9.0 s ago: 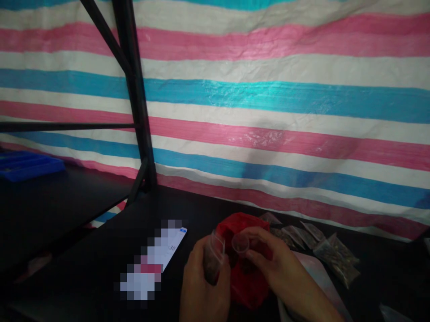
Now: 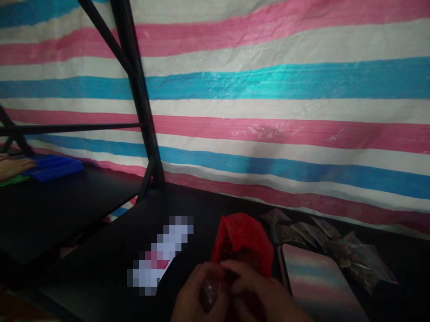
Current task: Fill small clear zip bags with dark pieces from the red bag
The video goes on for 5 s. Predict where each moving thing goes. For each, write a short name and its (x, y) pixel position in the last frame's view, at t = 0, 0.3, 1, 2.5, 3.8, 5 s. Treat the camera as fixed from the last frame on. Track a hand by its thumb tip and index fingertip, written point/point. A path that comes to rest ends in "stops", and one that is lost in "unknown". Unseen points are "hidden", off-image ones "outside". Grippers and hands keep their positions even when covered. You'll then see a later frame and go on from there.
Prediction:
red plastic bag: (243, 250) (243, 250) (249, 265) (244, 274) (236, 261) (236, 261)
small clear zip bag: hidden hidden (208, 285) (213, 270) (207, 259) (218, 270)
small clear plastic scoop cup: hidden (245, 265) (259, 267) hidden (243, 255) (232, 261)
right hand: (233, 297)/(218, 266) (258, 271)/(245, 252) (276, 275)/(258, 248) (269, 282)/(250, 264) (244, 266)/(241, 254) (247, 269)/(224, 263)

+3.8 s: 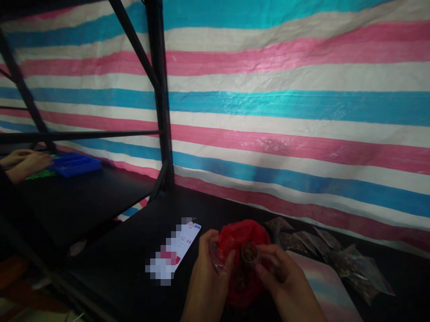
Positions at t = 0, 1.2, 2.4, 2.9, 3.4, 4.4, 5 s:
red plastic bag: (243, 259) (243, 259) (252, 268) (247, 259) (243, 260) (244, 263) (244, 258)
small clear zip bag: (216, 257) (226, 267) (227, 274) (209, 263) (207, 261) (208, 253) (208, 250)
small clear plastic scoop cup: (250, 254) (240, 259) (257, 270) (258, 278) (255, 266) hidden hidden
left hand: (231, 247)/(219, 233) (239, 270)/(237, 244) (241, 274)/(226, 255) (229, 261)/(209, 247) (229, 260)/(210, 242) (231, 254)/(220, 239) (227, 255)/(222, 239)
right hand: (251, 263)/(247, 254) (253, 267)/(233, 259) (267, 275)/(253, 265) (270, 291)/(254, 267) (271, 275)/(249, 260) (257, 275)/(244, 263) (263, 273)/(250, 258)

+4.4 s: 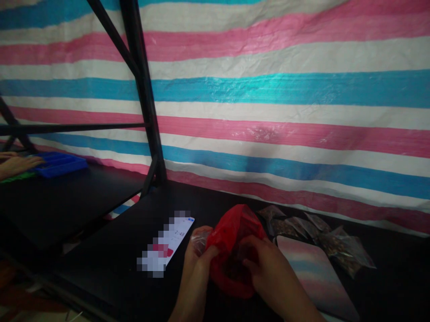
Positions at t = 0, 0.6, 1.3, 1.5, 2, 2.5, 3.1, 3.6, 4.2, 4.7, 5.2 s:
red plastic bag: (235, 250) (235, 246) (232, 244) (233, 241) (233, 248) (231, 247) (229, 246) (223, 247) stops
small clear zip bag: (200, 243) (199, 241) (193, 240) (193, 240) (198, 244) (195, 241) (194, 239) (185, 250) (228, 255) (218, 243) hidden
small clear plastic scoop cup: hidden hidden hidden hidden hidden hidden hidden (252, 248) (238, 248) (238, 229) (241, 247)
left hand: (223, 243)/(212, 230) (218, 244)/(213, 229) (212, 242)/(208, 230) (211, 238)/(206, 233) (214, 239)/(209, 234) (214, 243)/(211, 233) (211, 241)/(210, 231) (199, 241)/(181, 225) (235, 255)/(232, 230) (223, 241)/(220, 222) unknown
right hand: (250, 261)/(238, 250) (256, 258)/(243, 246) (249, 255)/(237, 240) (262, 261)/(245, 243) (255, 266)/(239, 252) (251, 265)/(238, 254) (246, 260)/(236, 244) (251, 253)/(244, 239) (251, 255)/(228, 241) (247, 236)/(227, 222) (249, 252)/(236, 241)

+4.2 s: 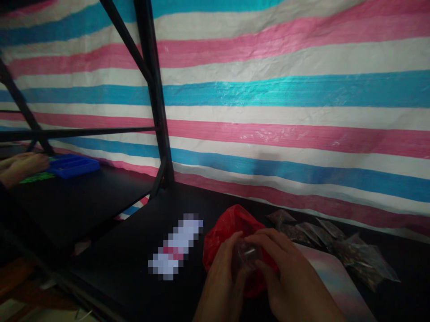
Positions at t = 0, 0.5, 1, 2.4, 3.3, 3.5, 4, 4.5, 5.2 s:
red plastic bag: (236, 246) (236, 246) (236, 246) (236, 246) (265, 278) (264, 277) (254, 273) (253, 269) (249, 267)
small clear zip bag: (239, 259) (229, 247) hidden (210, 265) (233, 281) (232, 282) (216, 275) (205, 260) (202, 254)
small clear plastic scoop cup: (250, 253) (250, 233) (251, 252) (249, 243) (268, 283) (272, 290) hidden hidden hidden
left hand: (246, 260)/(242, 234) (234, 245)/(230, 226) unknown
right hand: (263, 261)/(239, 245) (259, 240)/(238, 226) (260, 258)/(245, 245) (256, 243)/(243, 242) (299, 305)/(274, 286) (292, 306)/(269, 291) (277, 303)/(255, 276) (269, 294)/(252, 274) (267, 300)/(248, 271)

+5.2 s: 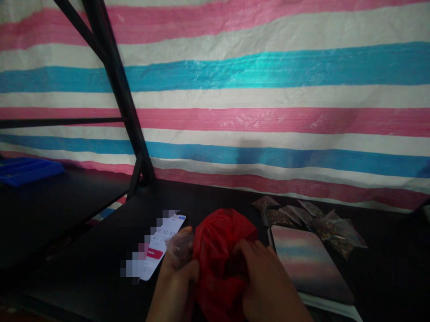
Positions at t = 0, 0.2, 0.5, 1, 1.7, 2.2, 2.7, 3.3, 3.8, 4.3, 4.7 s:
red plastic bag: (223, 259) (222, 260) (217, 261) (210, 250) (216, 221) (216, 221) (216, 221) (216, 221) (216, 221) (229, 241) (235, 238)
small clear zip bag: (180, 251) (182, 260) (175, 260) (166, 255) (195, 252) (209, 256) (215, 258) (224, 257) (216, 258) (207, 260) (199, 261)
small clear plastic scoop cup: hidden hidden hidden (228, 251) (235, 230) (226, 245) (222, 251) (231, 250) (235, 226) (231, 271) (225, 265)
left hand: (203, 270)/(190, 229) (204, 277)/(192, 235) (195, 282)/(188, 239) (195, 257)/(170, 223) (202, 249)/(195, 229) (212, 253)/(210, 234) (224, 265)/(221, 238) (228, 264)/(227, 236) unknown
right hand: (250, 286)/(232, 260) (247, 288)/(230, 253) (251, 293)/(228, 267) (232, 262)/(224, 247) (235, 238)/(237, 228) (229, 252)/(222, 237) (237, 272)/(205, 258) (242, 257)/(225, 240) (237, 229)/(233, 228) (237, 273)/(226, 261) (225, 279)/(213, 261)

